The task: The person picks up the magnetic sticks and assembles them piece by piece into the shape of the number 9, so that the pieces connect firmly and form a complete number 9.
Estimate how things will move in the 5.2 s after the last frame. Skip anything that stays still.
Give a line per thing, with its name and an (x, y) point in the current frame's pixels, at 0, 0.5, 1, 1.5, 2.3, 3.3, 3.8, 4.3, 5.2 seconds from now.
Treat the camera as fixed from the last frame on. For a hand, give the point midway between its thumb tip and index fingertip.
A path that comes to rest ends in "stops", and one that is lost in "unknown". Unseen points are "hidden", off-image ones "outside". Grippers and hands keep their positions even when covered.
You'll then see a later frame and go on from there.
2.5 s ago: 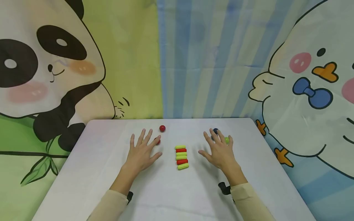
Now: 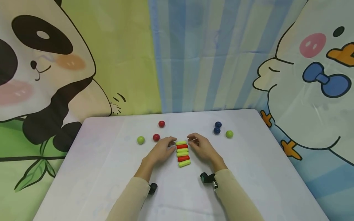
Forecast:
dark blue magnetic ball: (217, 131) (217, 131) (217, 131) (217, 131) (217, 131) (217, 131) (214, 132) (209, 135) (194, 137)
right hand: (187, 140) (186, 141) (185, 140) (185, 138) (185, 139) (210, 130) (211, 133) (207, 136) (192, 137)

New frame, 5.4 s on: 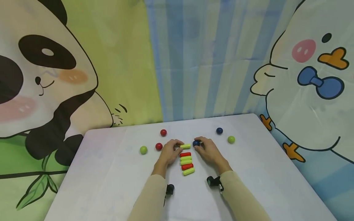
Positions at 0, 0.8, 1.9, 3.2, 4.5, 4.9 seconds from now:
red magnetic ball: (159, 147) (159, 147) (159, 147) (159, 147) (165, 144) (173, 147)
left hand: (182, 148) (182, 147) (180, 147) (160, 145) (165, 145) (173, 149)

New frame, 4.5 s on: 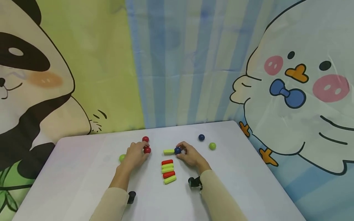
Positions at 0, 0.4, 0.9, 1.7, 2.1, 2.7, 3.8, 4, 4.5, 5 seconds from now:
red magnetic ball: (147, 150) (155, 154) (159, 154) (160, 155) (160, 153) (160, 152) (161, 154) (161, 154) (162, 153) (163, 151)
left hand: (147, 151) (155, 155) (159, 155) (159, 155) (159, 154) (159, 153) (162, 155) (164, 158) (167, 161) (167, 164)

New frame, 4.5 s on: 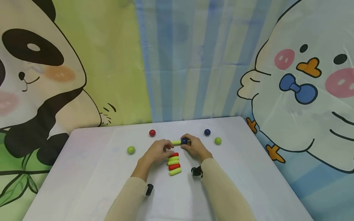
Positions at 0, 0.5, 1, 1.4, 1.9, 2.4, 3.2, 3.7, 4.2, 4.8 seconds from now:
red magnetic stick: (174, 155) (174, 154) (171, 153) (169, 152) (166, 149) (166, 148) (168, 151) stops
left hand: (172, 151) (172, 154) (169, 153) (169, 153) (165, 150) (163, 150) (166, 151) stops

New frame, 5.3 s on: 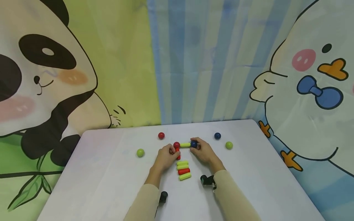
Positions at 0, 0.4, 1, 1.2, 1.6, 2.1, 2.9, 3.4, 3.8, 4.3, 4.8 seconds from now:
red magnetic ball: (161, 136) (161, 136) (162, 132) (162, 131) (162, 129) (163, 129) (163, 130) (165, 142) (167, 149) (172, 153) (175, 154)
left hand: (175, 155) (175, 154) (164, 141) (162, 139) (162, 136) (163, 124) (162, 131) (166, 141) (168, 149) (170, 154) (173, 156)
right hand: (189, 145) (190, 142) (181, 147) (180, 148) (176, 153) (176, 155) (176, 154) (177, 150) stops

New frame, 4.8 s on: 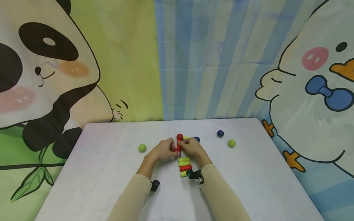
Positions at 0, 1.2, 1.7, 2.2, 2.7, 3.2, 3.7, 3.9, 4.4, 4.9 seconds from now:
right hand: (178, 146) (193, 138) (192, 135) (190, 134) (191, 134) (188, 149) (184, 161) stops

